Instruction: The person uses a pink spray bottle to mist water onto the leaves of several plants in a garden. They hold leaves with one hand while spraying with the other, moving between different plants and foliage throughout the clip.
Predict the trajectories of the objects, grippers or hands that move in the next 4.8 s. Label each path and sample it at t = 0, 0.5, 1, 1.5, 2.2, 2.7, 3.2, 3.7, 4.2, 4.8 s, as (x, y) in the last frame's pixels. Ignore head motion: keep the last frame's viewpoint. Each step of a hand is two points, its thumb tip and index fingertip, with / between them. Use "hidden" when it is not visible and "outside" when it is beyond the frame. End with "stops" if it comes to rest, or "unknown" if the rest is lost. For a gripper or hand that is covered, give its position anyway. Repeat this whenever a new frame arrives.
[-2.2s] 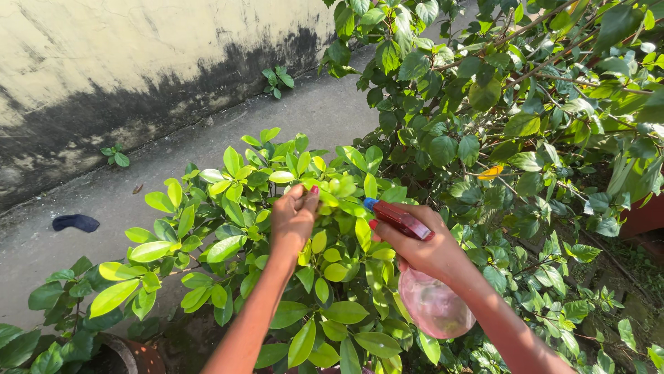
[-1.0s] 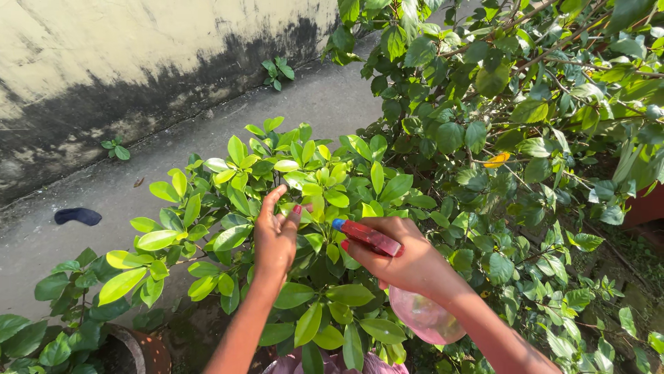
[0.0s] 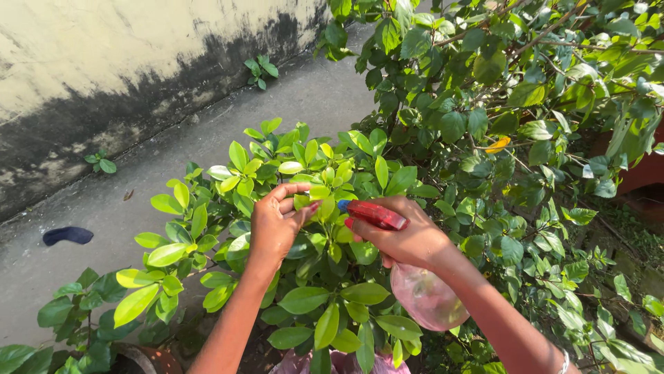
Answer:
pink spray bottle: (421, 279) (425, 296) (459, 289) (485, 277) (474, 281) (468, 286) (461, 281) (463, 280) (462, 281) (481, 283)
left hand: (310, 210)/(310, 186) (322, 212)/(331, 185) (336, 199)/(328, 172) (334, 190)/(320, 172) (333, 190)/(309, 171) (336, 188)/(320, 169) (330, 187)/(311, 168) (325, 188)/(308, 166) (330, 183)/(316, 163) (379, 222)/(366, 214)
right hand: (351, 225)/(356, 230) (374, 235)/(382, 216) (396, 232)/(392, 217) (408, 227)/(395, 210) (408, 221)/(398, 208) (400, 225)/(394, 220) (393, 221)/(388, 207) (394, 220)/(389, 207) (390, 221)/(388, 211) (422, 225)/(414, 211)

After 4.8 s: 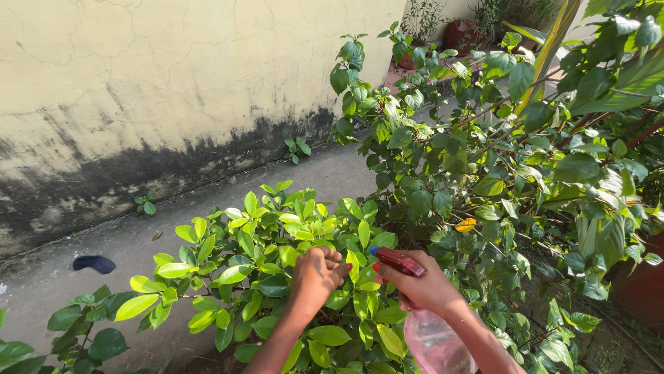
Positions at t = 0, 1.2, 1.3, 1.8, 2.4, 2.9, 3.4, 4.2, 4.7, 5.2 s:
pink spray bottle: (431, 326) (420, 325) (418, 323) (414, 323) (417, 328) (419, 328) (422, 330) (414, 339) (412, 336) (416, 331)
left hand: (349, 267)/(341, 260) (338, 254)/(335, 247) (336, 252)/(336, 250) (341, 256)/(332, 248) (344, 254)/(337, 247) (342, 246)/(342, 251) (335, 260)/(330, 252) (329, 266)/(326, 255) (326, 257)/(326, 248) (326, 257)/(323, 250)
right hand: (381, 268)/(379, 260) (366, 273)/(362, 264) (366, 270)/(362, 263) (363, 269)/(362, 264) (363, 276)/(357, 267) (363, 273)/(359, 263) (369, 276)/(364, 264) (351, 291)/(348, 278) (352, 283)/(349, 272) (357, 278)/(353, 265)

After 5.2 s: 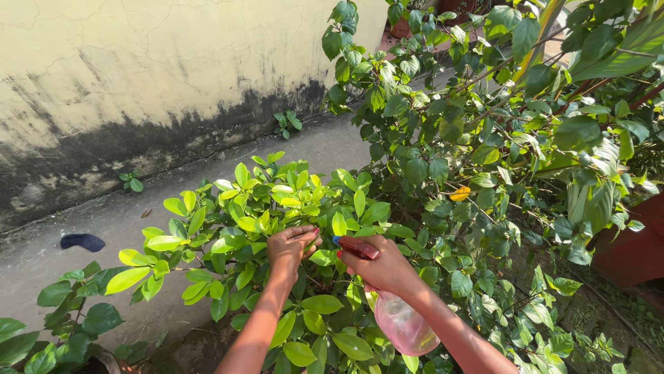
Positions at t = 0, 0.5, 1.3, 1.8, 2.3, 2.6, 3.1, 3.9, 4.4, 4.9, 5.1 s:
pink spray bottle: (400, 308) (401, 308) (383, 307) (374, 328) (395, 342) (401, 341) (366, 336) (345, 342) (373, 345) (368, 347) (367, 345)
left hand: (313, 234)/(311, 227) (313, 241)/(314, 231) (319, 250)/(321, 224) (316, 249)/(320, 227) (332, 278)/(327, 225) (334, 250)/(320, 222) (328, 236)/(319, 221) (319, 237)/(318, 228) (326, 233)/(326, 211) (346, 258)/(342, 231) (346, 257)/(345, 237)
right hand: (341, 255)/(338, 243) (339, 260)/(336, 248) (326, 255)/(329, 243) (335, 265)/(335, 260) (355, 280)/(354, 274) (354, 281)/(355, 270) (341, 271)/(341, 275) (328, 272)/(330, 285) (360, 270)/(365, 285) (357, 268)/(356, 288) (356, 267)/(356, 288)

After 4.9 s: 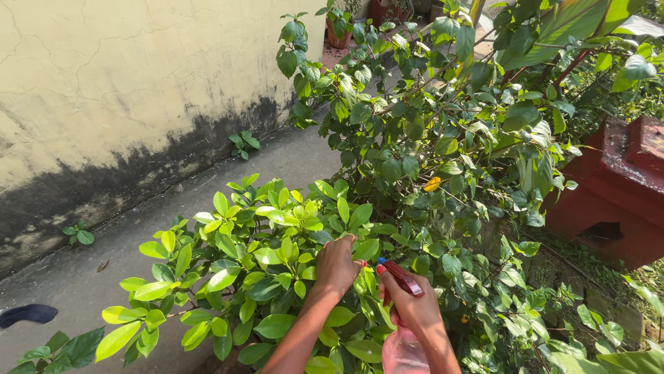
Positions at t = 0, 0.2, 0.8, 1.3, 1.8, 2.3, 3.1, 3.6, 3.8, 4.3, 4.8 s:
left hand: (361, 263)/(353, 238) (361, 262)/(356, 243) (365, 254)/(355, 252) (362, 252)/(352, 252) (356, 251)/(351, 243) (353, 250)/(349, 242) (353, 250)/(347, 243) (353, 249)/(348, 242) (355, 248)/(349, 241) (360, 239)/(353, 237) (349, 247)/(348, 230)
right hand: (381, 269)/(380, 289) (380, 268)/(381, 288) (379, 273)/(378, 287) (382, 270)/(381, 296) (381, 269)/(377, 290) (384, 266)/(376, 286) (384, 265)/(377, 285) (382, 264)/(377, 285) (384, 261)/(380, 292) (387, 254)/(379, 284) (385, 256)/(377, 284)

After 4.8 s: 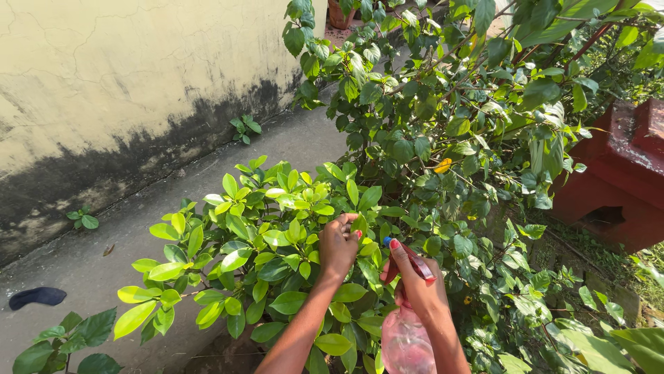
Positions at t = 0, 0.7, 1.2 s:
pink spray bottle: (408, 324) (379, 318) (361, 320)
left hand: (357, 233)/(356, 216) (309, 222)/(302, 202) (304, 237)/(296, 214)
right hand: (396, 242)/(385, 270) (359, 241)/(352, 264) (336, 249)/(327, 264)

